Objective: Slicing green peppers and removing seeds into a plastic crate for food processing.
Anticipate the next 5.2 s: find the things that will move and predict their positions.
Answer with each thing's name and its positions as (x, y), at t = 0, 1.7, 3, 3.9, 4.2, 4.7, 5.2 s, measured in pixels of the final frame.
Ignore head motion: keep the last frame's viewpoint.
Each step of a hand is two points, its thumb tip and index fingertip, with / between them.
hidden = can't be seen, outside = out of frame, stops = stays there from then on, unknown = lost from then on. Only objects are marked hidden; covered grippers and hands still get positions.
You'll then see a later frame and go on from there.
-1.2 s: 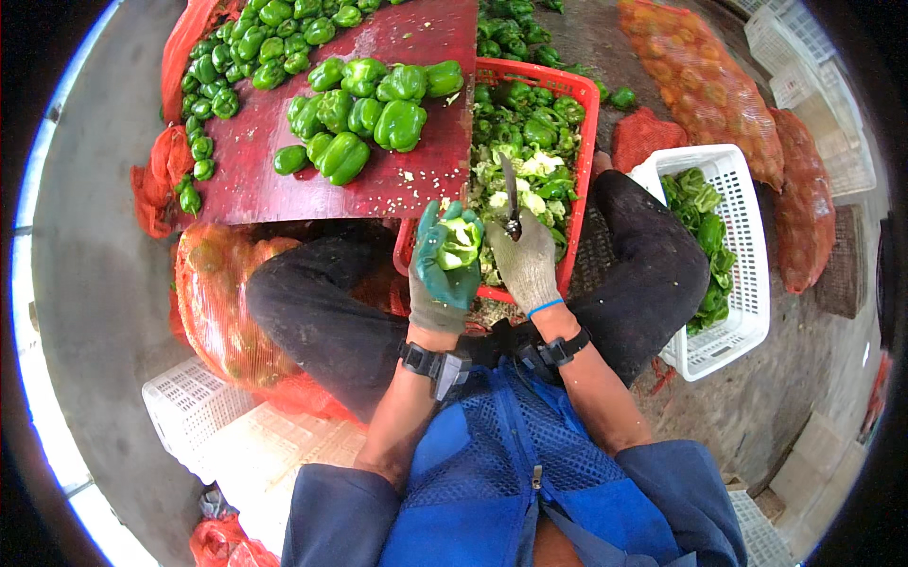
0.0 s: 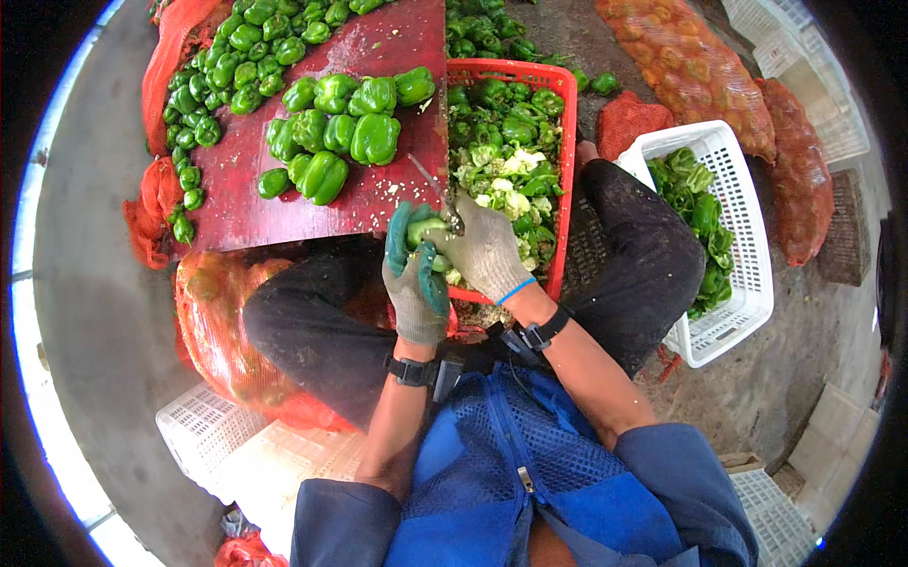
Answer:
small knife: (434, 189) (495, 200) (419, 188) (437, 218) (426, 216) (405, 212) (398, 193)
large green bell pepper: (322, 177) (328, 168) (381, 203) (387, 200) (374, 213) (371, 232) (363, 238)
left hand: (429, 249)/(412, 207) (326, 181)/(299, 159) (396, 226)/(361, 201) (395, 221)/(367, 199) (376, 217)/(370, 207) (360, 242)/(372, 223) (359, 247)/(357, 221)
right hand: (430, 230)/(457, 219) (479, 231)/(487, 227) (423, 223)/(435, 208) (442, 256)/(447, 240) (440, 262)/(444, 249) (410, 244)/(416, 252) (393, 223)/(417, 215)

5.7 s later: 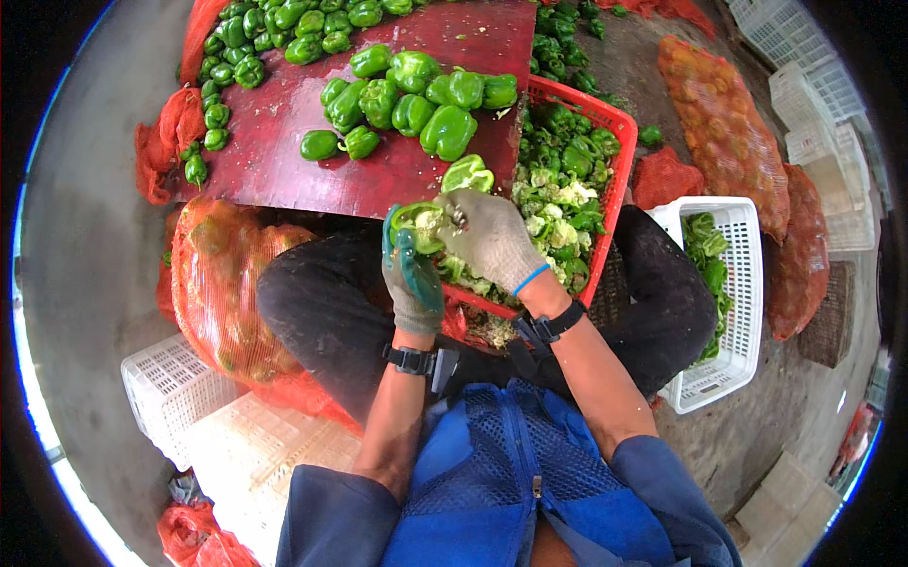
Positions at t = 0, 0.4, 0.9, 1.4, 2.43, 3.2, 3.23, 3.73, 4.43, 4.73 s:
small knife: (454, 210) (450, 249) (478, 224) (545, 215) (539, 259) (550, 259) (550, 259) (549, 255) (547, 250) (550, 225)
large green bell pepper: (418, 227) (429, 247) (461, 257) (489, 253) (511, 253) (495, 258) (495, 258) (505, 270) (502, 271) (517, 284)
left hand: (398, 231)/(414, 210) (417, 240)/(429, 221) (436, 245)/(462, 230) (456, 242)/(486, 229) (500, 245)/(503, 223) (477, 242)/(491, 231) (478, 243)/(489, 230) (481, 246)/(506, 240) (499, 281)/(494, 248) (506, 263)/(519, 249)
right hand: (443, 223)/(459, 206) (451, 253)/(449, 237) (473, 269)/(485, 241) (516, 249)/(512, 242) (539, 271)/(547, 263) (544, 264)/(555, 254) (544, 267)/(554, 256) (542, 279)/(536, 235) (531, 267)/(543, 241) (541, 249)/(543, 247)

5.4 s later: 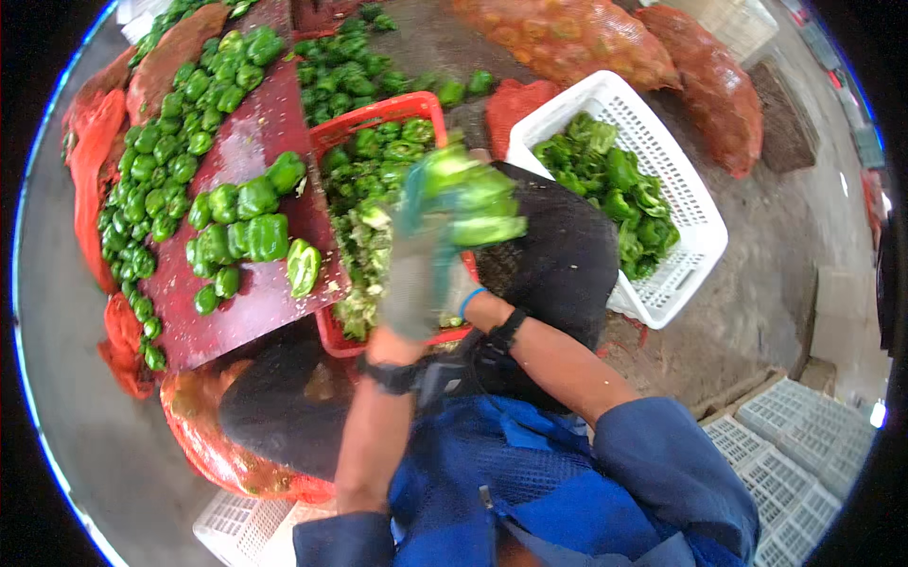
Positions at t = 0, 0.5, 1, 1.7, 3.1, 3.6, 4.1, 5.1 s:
small knife: (398, 236) (406, 224) (383, 229) (374, 256) (399, 234) (401, 230) (418, 226) (365, 253)
green pepper half: (302, 268) (310, 256) (360, 258) (382, 297) (316, 292) (352, 278) hidden hidden
blocky green bell pepper: (267, 237) (267, 237) (267, 237) (267, 237) (267, 237) (267, 237) (267, 237) (301, 283)
left hand: (444, 211)/(436, 174) (326, 281)/(297, 262) (361, 289)/(348, 263) (392, 304)/(376, 270) (305, 302)/(288, 274) (343, 286)/(331, 266) (499, 208)/(475, 158) (324, 293)/(279, 282)
right hand: (405, 270)/(409, 251) (398, 257)/(410, 259) (373, 261)/(399, 258) (397, 281)/(397, 260) (398, 265)/(412, 279) (395, 266)/(409, 270) (422, 271)/(422, 254) (380, 279)/(391, 267)

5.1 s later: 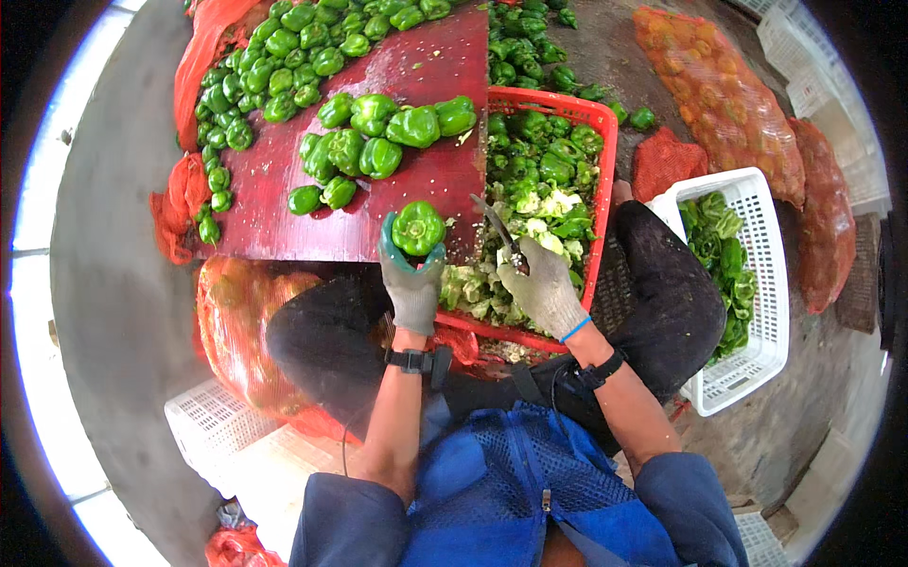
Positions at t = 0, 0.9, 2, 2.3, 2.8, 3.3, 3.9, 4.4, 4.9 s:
small knife: (501, 231) (429, 189) hidden hidden hidden (453, 238) (464, 188) (447, 209) hidden
blocky green bell pepper: (417, 228) (417, 216) (427, 208) (425, 223) (417, 221) (409, 238) (431, 231) (427, 257) (444, 271)
left hand: (437, 249)/(394, 217) (407, 233)/(390, 214) (428, 227)/(396, 209) (442, 231)/(399, 211) (439, 225)/(391, 208) (430, 242)/(395, 218) (408, 242)/(389, 221) (407, 252)/(423, 229) (425, 265)/(438, 245)
right hand: (506, 263)/(519, 256) (426, 222)/(454, 211) (460, 242)/(465, 238) (465, 260)/(467, 256) (463, 246)/(469, 242) (464, 273)/(478, 284) (439, 217)/(467, 224) (448, 253)/(460, 236) (452, 279)/(478, 257)

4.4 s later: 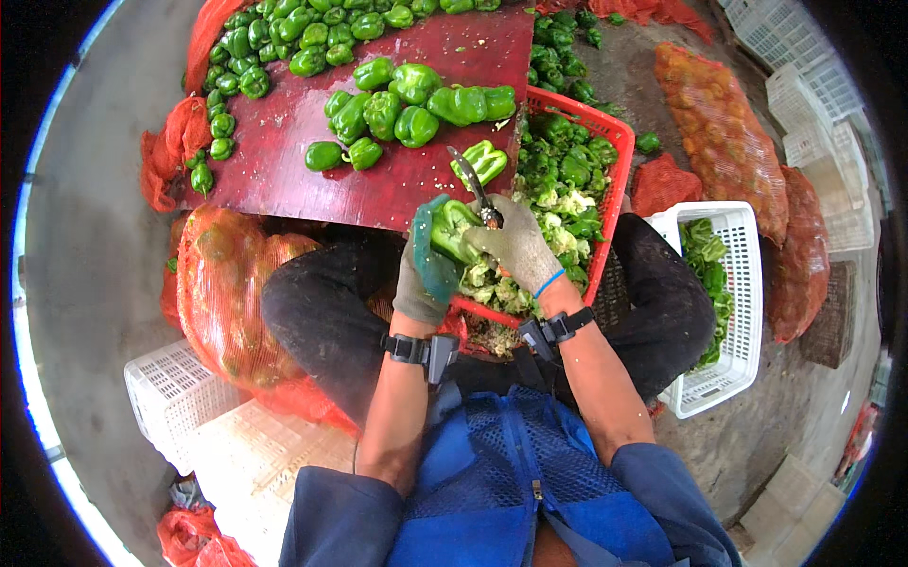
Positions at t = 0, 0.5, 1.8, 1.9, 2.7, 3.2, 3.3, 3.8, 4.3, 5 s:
small knife: (475, 189) hidden (573, 215) (570, 217) (493, 240) (523, 182) (515, 156) (511, 174) (519, 200) (531, 249)
blocky green bell pepper: (454, 231) (464, 249) (473, 241) (472, 243) (495, 276) (416, 193) (421, 196) (397, 213) (731, 285) hidden
ribbed green pepper half: (480, 164) (480, 164) (480, 164) (480, 164) (480, 164) (480, 164) (479, 166) (479, 207) (534, 241) (517, 277)
left hand: (435, 223)/(451, 203) (448, 239)/(460, 223) (448, 231)/(467, 212) (447, 230)/(466, 213) (477, 250)/(500, 246) (429, 204)/(416, 171) (424, 200)/(419, 168) (366, 207)/(390, 190) (689, 255)/(682, 207) (494, 251)/(522, 240)
right hand: (471, 232)/(481, 218) (468, 259)/(494, 241) (540, 240)/(540, 242) (540, 239)/(551, 235) (528, 262)/(527, 249) (505, 188)/(533, 179) (493, 170)/(522, 161) (495, 206)/(507, 209) (548, 252)/(544, 249) (527, 273)/(539, 272)

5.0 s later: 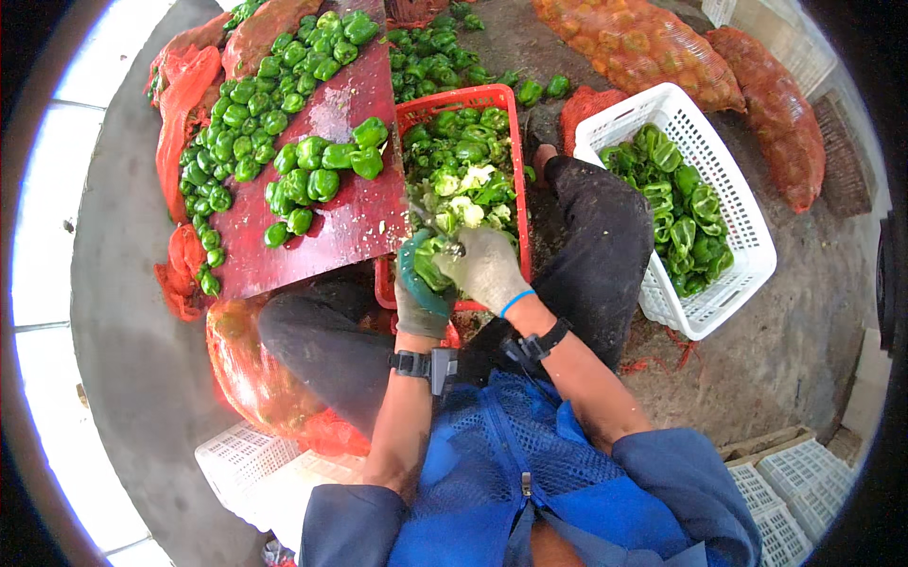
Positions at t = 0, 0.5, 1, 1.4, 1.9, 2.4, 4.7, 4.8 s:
small knife: (440, 235) (489, 206) (489, 224) (386, 152) (384, 167) hidden (386, 252) (386, 251)
ribbed green pepper half: (431, 264) (442, 261) (367, 225) (337, 238) (328, 269) (602, 126) hidden hidden
small green bell pepper: (366, 162) (366, 162) (366, 162) (362, 160) (372, 179) (442, 208) (347, 239) (347, 240)
left hand: (407, 251)/(430, 231) (416, 249)/(430, 230) (377, 230)/(354, 200) (348, 238)/(323, 225) (318, 265)/(322, 250) (537, 165)/(509, 115) (351, 249)/(345, 239) (351, 248)/(346, 239)
right hand: (443, 257)/(460, 251) (467, 246)/(478, 251) (480, 247)/(492, 244) (378, 173)/(392, 144) (375, 187)/(394, 169) (472, 204)/(488, 177) (400, 266)/(400, 254) (401, 268)/(401, 256)

